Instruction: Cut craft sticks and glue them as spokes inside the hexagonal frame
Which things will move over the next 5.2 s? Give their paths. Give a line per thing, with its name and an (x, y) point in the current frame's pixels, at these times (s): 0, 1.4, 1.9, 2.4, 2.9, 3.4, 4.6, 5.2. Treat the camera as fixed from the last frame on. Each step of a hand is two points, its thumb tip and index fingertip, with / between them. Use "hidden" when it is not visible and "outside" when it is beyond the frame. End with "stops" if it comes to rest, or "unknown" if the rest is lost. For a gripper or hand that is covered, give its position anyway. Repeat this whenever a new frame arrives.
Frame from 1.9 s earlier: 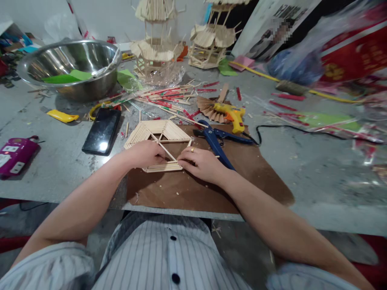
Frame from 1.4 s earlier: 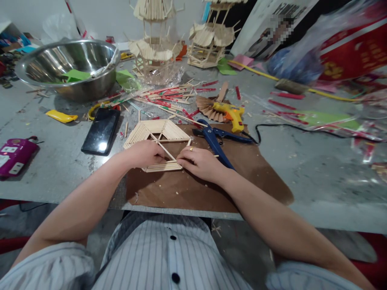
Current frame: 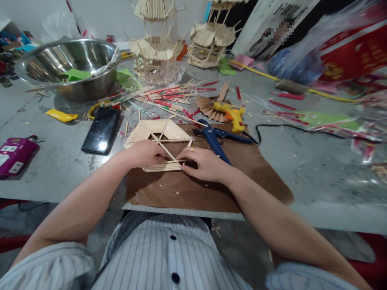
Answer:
blue ratchet cutter: (213, 139) (213, 139) (213, 139) (213, 139) (213, 139) (213, 139) (214, 137) (236, 106)
long wooden craft stick: (179, 161) (176, 162) (176, 162) (176, 161) (176, 161) (178, 157) (182, 121) (185, 115)
left hand: (162, 160)/(162, 163) (162, 160)/(162, 164) (162, 160)/(163, 163) (162, 160)/(162, 164) (161, 160)/(161, 164) (170, 156)/(165, 157) (162, 134)/(160, 139) (163, 131)/(162, 137)
right hand: (183, 166)/(176, 162) (178, 161)/(177, 162) (178, 161)/(178, 163) (178, 161)/(178, 162) (178, 161)/(178, 162) (179, 158)/(180, 158) (210, 145)/(219, 142) (222, 123)/(220, 117)

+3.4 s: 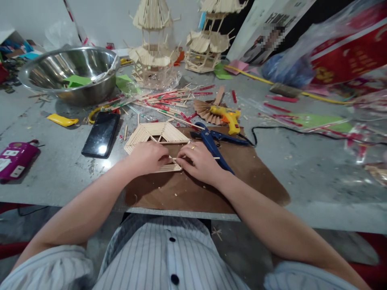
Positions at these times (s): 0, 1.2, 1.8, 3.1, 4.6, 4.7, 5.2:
blue ratchet cutter: (210, 142) (212, 140) (230, 110) (243, 120) (183, 147) stops
long wooden craft stick: (176, 160) (179, 125) (182, 119) (177, 108) (200, 126) (200, 126) (199, 124)
left hand: (168, 158)/(163, 159) (160, 137)/(159, 142) (161, 135)/(160, 140) (162, 133)/(162, 142) (168, 146)/(168, 154) (169, 145)/(166, 155) (171, 146)/(164, 157)
right hand: (177, 160)/(179, 161) (208, 147)/(216, 144) (217, 126)/(216, 120) (208, 143)/(208, 129) (190, 159)/(185, 139) stops

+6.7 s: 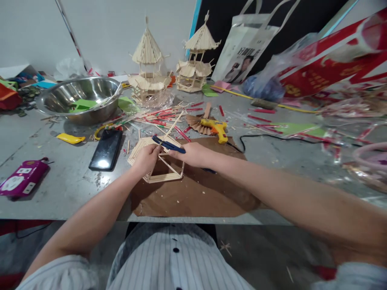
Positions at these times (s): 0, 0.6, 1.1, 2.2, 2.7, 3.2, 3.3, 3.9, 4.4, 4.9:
blue ratchet cutter: (175, 148) (166, 149) (167, 149) (197, 149) (198, 150) (197, 151) (197, 151) stops
short wooden stick piece: hidden hidden hidden (167, 164) (166, 172) (163, 174) stops
left hand: (162, 146)/(163, 153) (158, 148)/(158, 156) (157, 148)/(157, 156) (167, 165)/(165, 166) (165, 172)/(164, 176) (162, 174)/(163, 178) stops
right hand: (167, 153)/(178, 158) (173, 160)/(178, 164) (171, 159)/(176, 161) (192, 154)/(207, 149) (192, 155)/(206, 147) (192, 156)/(205, 146) (192, 155)/(205, 146) (192, 156)/(205, 145) (192, 155)/(203, 142) (214, 133)/(221, 129)

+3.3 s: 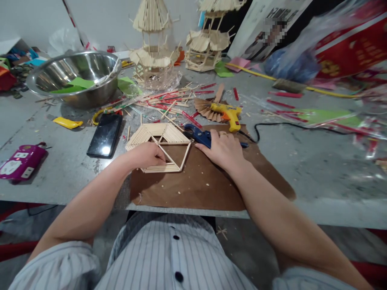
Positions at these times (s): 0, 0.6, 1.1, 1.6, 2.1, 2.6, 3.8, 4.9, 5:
yellow hot glue gun: (229, 114) (229, 114) (229, 114) (228, 111) (227, 110) (241, 95) (200, 148) stops
short wooden stick piece: (163, 164) (163, 164) (163, 165) (163, 165) (169, 156) (170, 150) (159, 132) stops
left hand: (163, 164)/(164, 168) (162, 163)/(163, 168) (163, 164)/(163, 167) (164, 166)/(164, 167) (167, 156)/(165, 157) (170, 151)/(167, 153) (161, 131)/(156, 134) stops
right hand: (197, 144)/(212, 134) (196, 144)/(212, 133) (197, 143)/(210, 130) (224, 118)/(232, 114) (222, 118)/(229, 120) (231, 111)/(233, 107) (191, 161)/(195, 155) (190, 157)/(198, 154) (190, 157)/(198, 154)

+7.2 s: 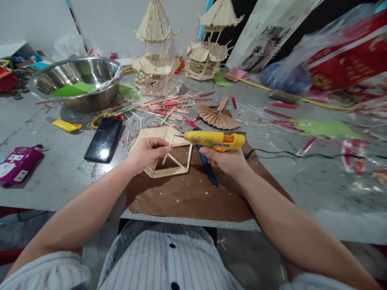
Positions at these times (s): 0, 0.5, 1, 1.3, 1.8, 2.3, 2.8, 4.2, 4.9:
yellow hot glue gun: (215, 140) (215, 140) (200, 150) (198, 154) (194, 158) (194, 158) (195, 157) stops
right hand: (199, 149)/(201, 147) (199, 149)/(202, 146) (199, 157)/(202, 164) (194, 162)/(199, 165) (190, 167)/(189, 165) (190, 168)/(189, 165) (191, 167)/(194, 168) (194, 163)/(199, 166) (205, 150)/(201, 166)

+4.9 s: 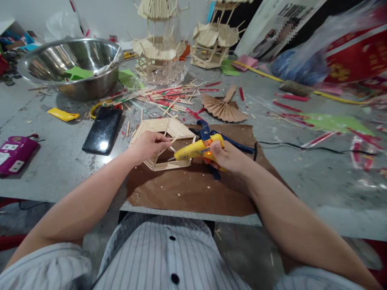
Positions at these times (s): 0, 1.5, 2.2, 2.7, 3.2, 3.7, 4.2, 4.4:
yellow hot glue gun: (201, 147) (199, 148) (217, 139) stops
short wooden stick piece: (169, 144) (169, 147) (167, 157) (169, 159) stops
left hand: (173, 145)/(172, 148) (172, 147)/(171, 150) (173, 156)/(173, 157) (173, 159)/(175, 159) (171, 159)/(172, 162) (171, 161)/(171, 166) stops
right hand: (211, 142)/(205, 160) (204, 145)/(203, 159) (235, 130)/(220, 147) (232, 132)/(218, 153) (229, 132)/(216, 153) stops

